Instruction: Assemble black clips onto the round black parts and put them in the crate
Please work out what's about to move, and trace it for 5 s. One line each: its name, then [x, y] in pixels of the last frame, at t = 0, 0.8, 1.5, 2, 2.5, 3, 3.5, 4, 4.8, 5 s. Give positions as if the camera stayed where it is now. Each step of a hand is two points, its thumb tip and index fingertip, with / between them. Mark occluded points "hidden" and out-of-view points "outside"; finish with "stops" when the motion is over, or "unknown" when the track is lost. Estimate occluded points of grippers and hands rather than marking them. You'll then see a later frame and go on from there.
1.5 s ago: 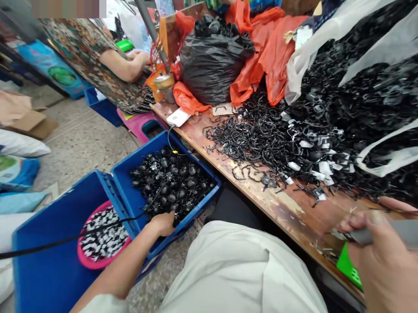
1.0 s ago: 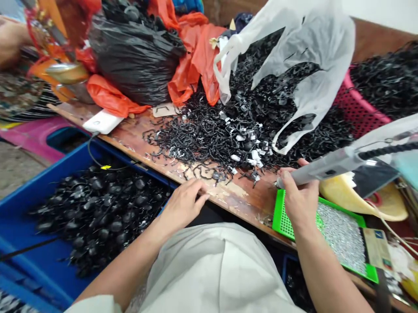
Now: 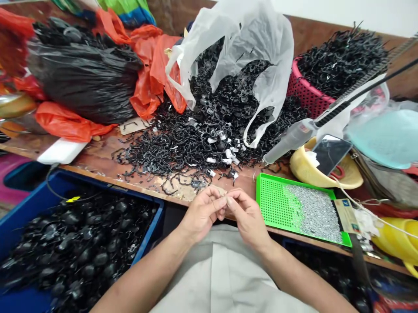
small white and black gearbox: hidden hidden [211, 177] [227, 183] [226, 202] [223, 206] [226, 199] [222, 194] [227, 204] [228, 199]
left hand: [227, 198]/[219, 201] [202, 172]/[205, 173] [201, 172]/[203, 169] [223, 188]/[226, 183] [228, 210]/[226, 197] [228, 211]/[227, 202] [226, 205]/[226, 197] [221, 200]/[221, 191] [228, 211]/[231, 204] [229, 206]/[231, 198]
right hand: [228, 199]/[225, 203] [242, 197]/[242, 195] [235, 200]/[234, 199] [239, 194]/[237, 194] [231, 203]/[229, 201] [230, 205]/[227, 203] [232, 198]/[230, 197] [230, 199]/[230, 202] [232, 208]/[229, 207] [235, 200]/[228, 200]

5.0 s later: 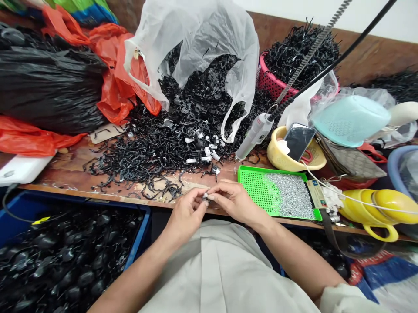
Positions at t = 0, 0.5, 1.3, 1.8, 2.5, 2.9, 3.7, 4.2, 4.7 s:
round black plastic shell: hidden hidden [208, 181] [175, 236] [157, 222] [136, 233] [119, 229] [122, 223] [123, 224]
small white and black gearbox: [206, 197] [232, 181] [228, 189] [172, 225] [152, 211] [132, 222] [110, 224] [112, 219] [114, 220]
left hand: [209, 203]/[211, 195] [207, 167]/[196, 160] [203, 173]/[208, 168] [177, 229]/[179, 222] [159, 214]/[160, 206] [139, 227]/[141, 218] [117, 227]/[118, 219] [122, 219]/[121, 213] [123, 221]/[123, 215]
right hand: [212, 196]/[207, 197] [227, 188]/[232, 181] [224, 198]/[227, 181] [187, 221]/[181, 207] [174, 196]/[166, 190] [181, 193]/[182, 193] [136, 196]/[138, 194] [139, 199]/[148, 197] [147, 196]/[152, 196]

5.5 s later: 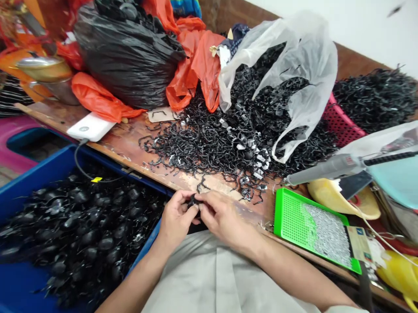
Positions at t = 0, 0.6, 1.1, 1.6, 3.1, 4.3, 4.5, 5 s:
round black plastic shell: [194, 209] [216, 218] [223, 207] [237, 220] [245, 232] [254, 222] [254, 217] [241, 216]
small white and black gearbox: hidden hidden hidden hidden [245, 228] hidden hidden [241, 210]
thin bent black clip: [194, 199] [213, 212] [216, 193] [232, 207] [236, 213] [245, 210] [245, 202] [229, 200]
thin bent black clip: [202, 184] [208, 181] [234, 191] [254, 194] [249, 213] [256, 208] [253, 204] [240, 198]
left hand: [201, 207]/[195, 198] [221, 221]/[216, 208] [228, 202]/[222, 194] [242, 218]/[235, 207] [246, 218]/[241, 220] [254, 212]/[253, 213] [253, 204]/[253, 205] [243, 199]/[235, 201]
right hand: [203, 208]/[194, 200] [212, 185]/[211, 185] [238, 208]/[234, 203] [255, 204]/[255, 210] [249, 218]/[258, 227] [268, 194]/[268, 196] [256, 206]/[252, 203] [250, 213]/[248, 198]

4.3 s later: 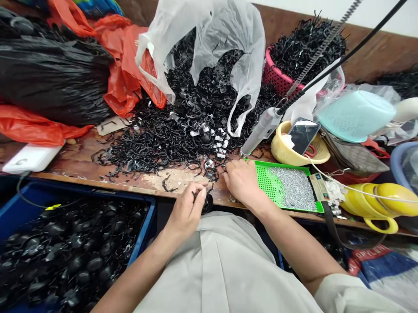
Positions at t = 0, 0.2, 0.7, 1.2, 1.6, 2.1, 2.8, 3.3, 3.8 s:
round black plastic shell: [206, 202] [205, 197] [193, 200] [188, 203] [179, 211] [176, 221] [183, 223] [182, 219] [181, 210]
small white and black gearbox: hidden hidden [192, 195] [186, 200] [177, 208] [175, 219] hidden hidden hidden
thin bent black clip: [197, 194] [194, 187] [180, 189] [176, 190] [164, 200] [160, 209] hidden hidden hidden
thin bent black clip: [210, 189] [207, 186] [194, 184] [189, 189] [178, 194] [177, 202] hidden hidden hidden
small black plastic cover: hidden hidden hidden hidden [214, 182] [219, 187] [194, 208] [181, 210] [183, 205]
left hand: [203, 193]/[207, 194] [201, 186]/[204, 187] [192, 185]/[190, 188] [185, 187]/[186, 192] [174, 196]/[176, 198] [171, 205]/[174, 206] [166, 201]/[189, 203] [187, 217]/[187, 202] [187, 213]/[184, 192]
right hand: [225, 173]/[228, 174] [215, 186]/[213, 185] [200, 195]/[194, 182] [205, 189]/[199, 179] [209, 189]/[213, 180] [214, 195]/[211, 181] [198, 225]/[196, 198] [187, 234]/[181, 202] [199, 212]/[194, 212]

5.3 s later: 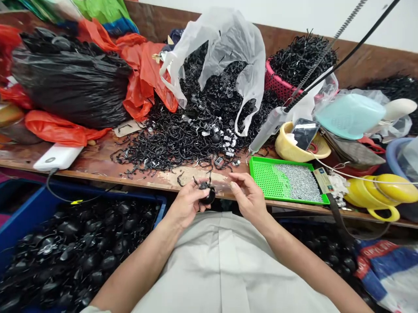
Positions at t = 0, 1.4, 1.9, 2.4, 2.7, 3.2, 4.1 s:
gray electric screwdriver: [267, 130] [267, 130] [267, 130] [267, 122] [298, 119] [339, 153] [331, 140]
round black plastic shell: [207, 194] hidden [193, 172] [218, 177] [245, 182] [255, 179] [252, 178]
small black plastic cover: [204, 187] hidden [194, 169] [216, 174] [242, 176] [252, 174] [250, 174]

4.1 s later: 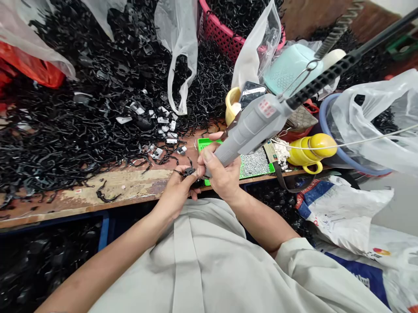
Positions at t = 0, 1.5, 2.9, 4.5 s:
gray electric screwdriver: [248, 132] [268, 138] [276, 134] [215, 168]
round black plastic shell: [191, 177] [198, 180] [198, 181] hidden
left hand: [201, 171]/[192, 172] [198, 164]/[195, 169] [204, 169]/[197, 170] [111, 267]/[112, 256]
right hand: [206, 154]/[208, 145] [242, 148]/[250, 142] [249, 142]/[256, 136] [210, 159]/[223, 146]

